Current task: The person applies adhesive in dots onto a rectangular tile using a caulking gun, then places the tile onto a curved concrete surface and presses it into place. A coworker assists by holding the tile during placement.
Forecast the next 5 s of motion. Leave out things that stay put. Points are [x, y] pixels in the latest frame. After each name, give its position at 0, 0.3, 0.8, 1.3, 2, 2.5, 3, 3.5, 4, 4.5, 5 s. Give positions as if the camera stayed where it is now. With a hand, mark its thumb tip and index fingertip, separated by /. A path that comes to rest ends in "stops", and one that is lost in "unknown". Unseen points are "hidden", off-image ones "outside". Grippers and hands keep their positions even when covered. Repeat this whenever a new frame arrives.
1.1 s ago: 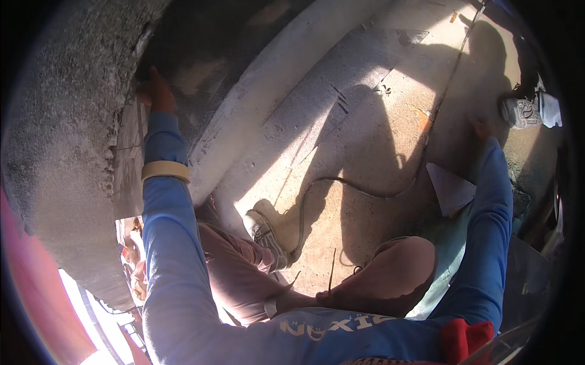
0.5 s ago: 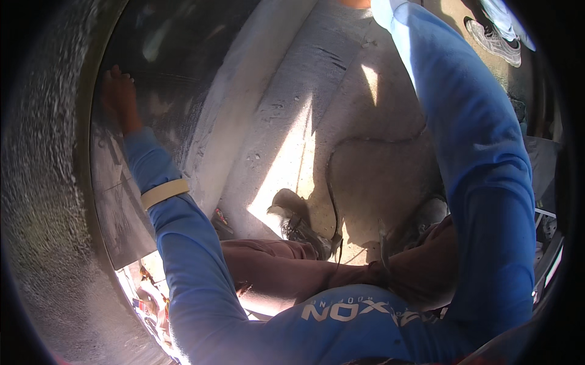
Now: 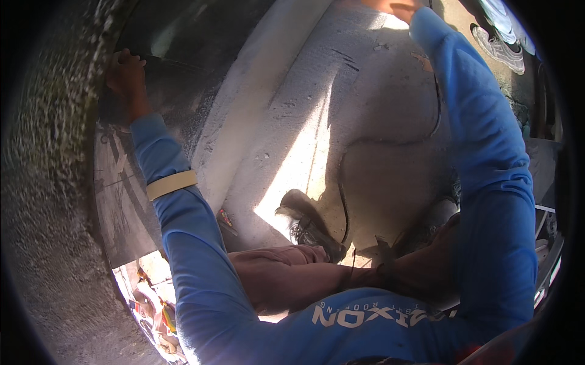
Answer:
rubber mallet with wooden handle: hidden hidden hidden hidden hidden hidden outside [199, 113] [184, 117] [154, 97] [143, 106]
left hand: [125, 48]/[127, 50] [124, 51]/[124, 55] [133, 68]/[128, 73] [146, 75]/[144, 80] [159, 73]/[157, 78] [141, 68]/[140, 73] [122, 49]/[123, 53] [143, 49]/[132, 49] [212, 30]/[180, 14] [219, 21]/[184, 14] [216, 18]/[186, 15]

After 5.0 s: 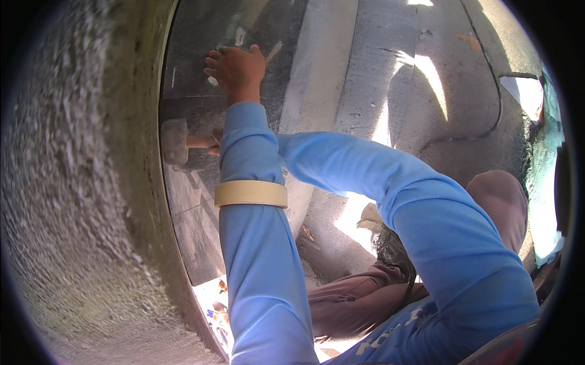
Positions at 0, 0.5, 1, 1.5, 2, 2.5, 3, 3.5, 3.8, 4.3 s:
rubber mallet with wooden handle: [208, 142] [215, 127] [206, 132] [257, 137] [289, 31] outside outside outside outside [268, 0]
left hand: [253, 46]/[221, 50] [244, 51]/[219, 53] [235, 52]/[204, 43] [233, 53]/[206, 39] [220, 49]/[192, 26] [218, 51]/[188, 26] unknown
right hand: [217, 131]/[218, 130] [225, 138]/[227, 131] [227, 147]/[226, 137] [252, 152]/[260, 142] [294, 43]/[302, 41] outside outside/[253, 6] outside/[255, 7] outside/[256, 9] outside/[277, 20]

